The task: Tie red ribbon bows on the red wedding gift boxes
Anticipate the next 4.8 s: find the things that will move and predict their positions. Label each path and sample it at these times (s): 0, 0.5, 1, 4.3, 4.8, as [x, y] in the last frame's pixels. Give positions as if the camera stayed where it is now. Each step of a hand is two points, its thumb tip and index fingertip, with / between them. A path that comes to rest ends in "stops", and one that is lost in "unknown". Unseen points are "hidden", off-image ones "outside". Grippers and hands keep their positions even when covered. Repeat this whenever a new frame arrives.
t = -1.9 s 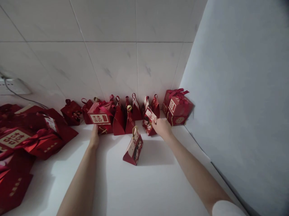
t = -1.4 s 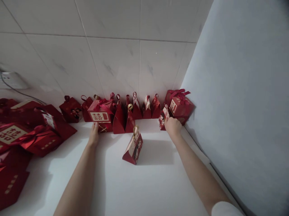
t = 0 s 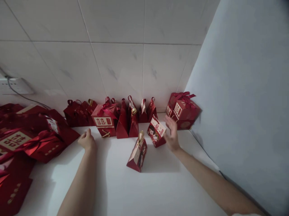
cartoon couple gift box with red ribbon: [157, 132] [168, 122] [163, 110] [170, 111] [170, 111]
right hand: [165, 129]/[168, 116] [166, 126]/[172, 119] [161, 114]/[166, 113] [146, 127]/[143, 122] [142, 140]/[136, 132]

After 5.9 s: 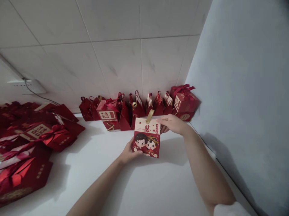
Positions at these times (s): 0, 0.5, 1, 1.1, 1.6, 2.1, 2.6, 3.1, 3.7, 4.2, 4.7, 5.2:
cartoon couple gift box with gold ribbon: [147, 138] [150, 139] [142, 148] [141, 148] [140, 149] [140, 149] [139, 150] [138, 151] [137, 154] [136, 157] [138, 157] [138, 158]
left hand: [142, 152]/[142, 136] [146, 150]/[142, 138] [140, 140]/[138, 139] [138, 140]/[136, 140] [136, 140]/[135, 141] [133, 140]/[136, 141] [134, 142]/[136, 142] [133, 143]/[134, 143] [130, 147]/[131, 148] [129, 145]/[130, 147] [136, 146]/[132, 151] [136, 146]/[132, 150]
right hand: [154, 120]/[155, 127] [154, 127]/[153, 128] [143, 137]/[140, 138] [142, 137]/[139, 139] [139, 140]/[139, 139] [142, 139]/[140, 140] [141, 140]/[141, 142] [141, 141]/[140, 142] [139, 145]/[139, 146] [137, 145]/[137, 145] [131, 143]/[134, 144] [133, 141]/[134, 143]

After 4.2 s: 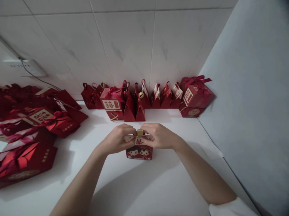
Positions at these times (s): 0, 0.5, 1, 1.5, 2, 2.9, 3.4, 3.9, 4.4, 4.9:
cartoon couple gift box with gold ribbon: [140, 149] [143, 150] [142, 151] [154, 139] [161, 130] [151, 123] [153, 123] [149, 128] [153, 125] [152, 123]
left hand: [134, 138]/[135, 140] [142, 140]/[137, 145] [142, 140]/[137, 143] [138, 161]/[147, 130] [140, 142]/[145, 124] [138, 127]/[147, 125] [140, 129]/[145, 123] [140, 134]/[151, 131] [145, 139]/[146, 123] [147, 135]/[143, 122]
right hand: [143, 138]/[143, 139] [137, 136]/[140, 137] [139, 135]/[141, 136] [165, 108]/[166, 111] [182, 98]/[181, 97] [156, 136]/[156, 126] [160, 135]/[158, 127] [158, 132]/[154, 128] [157, 135]/[153, 126] [161, 129]/[153, 128]

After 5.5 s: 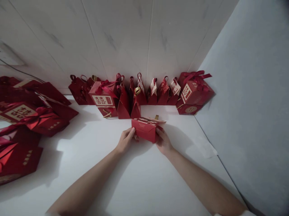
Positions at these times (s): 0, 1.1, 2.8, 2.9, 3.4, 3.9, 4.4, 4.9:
cartoon couple gift box with gold ribbon: [146, 129] [164, 110] [177, 105] stops
plain red gift box with window: [124, 106] [124, 106] [124, 106] [124, 106] [121, 107] [129, 114] [148, 130] [151, 126]
left hand: [135, 128]/[138, 137] [137, 129]/[138, 127] [141, 133]/[138, 138] [142, 133]/[137, 139] [140, 136]/[129, 140] [141, 142]/[139, 142] [139, 140]/[139, 125] [147, 142]/[136, 119]
right hand: [156, 128]/[153, 122] [168, 119]/[166, 117] [151, 119]/[156, 123] [148, 118]/[153, 122] [115, 102]/[121, 94] [135, 114]/[137, 116] [161, 121]/[160, 110] [164, 125]/[156, 120]

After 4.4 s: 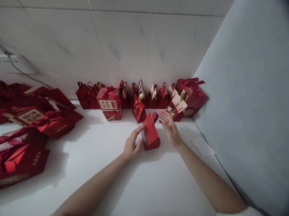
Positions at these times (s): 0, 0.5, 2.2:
plain red gift box with window: [150, 132] [152, 128] [144, 134]
left hand: [142, 140]/[141, 126] [149, 142]/[139, 121] unknown
right hand: [162, 122]/[160, 112] [164, 126]/[156, 122] [146, 147]/[142, 139]

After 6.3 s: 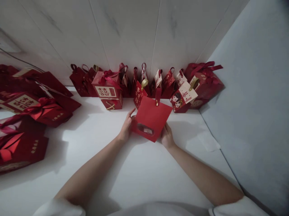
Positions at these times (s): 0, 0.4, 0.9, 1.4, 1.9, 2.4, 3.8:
plain red gift box with window: [151, 119] [145, 118] [149, 128] [152, 128] [154, 135] [151, 148] [144, 153]
left hand: [132, 118]/[137, 111] [135, 119]/[137, 118] [141, 128]/[144, 124] [147, 132]/[144, 133] [156, 128]/[155, 120] [151, 119]/[149, 124] [150, 129]/[147, 128]
right hand: [161, 123]/[157, 120] [158, 124]/[155, 122] [167, 125]/[163, 119] [155, 109]/[156, 109] [163, 109]/[163, 108] [158, 123]/[160, 116] [156, 122]/[146, 123]

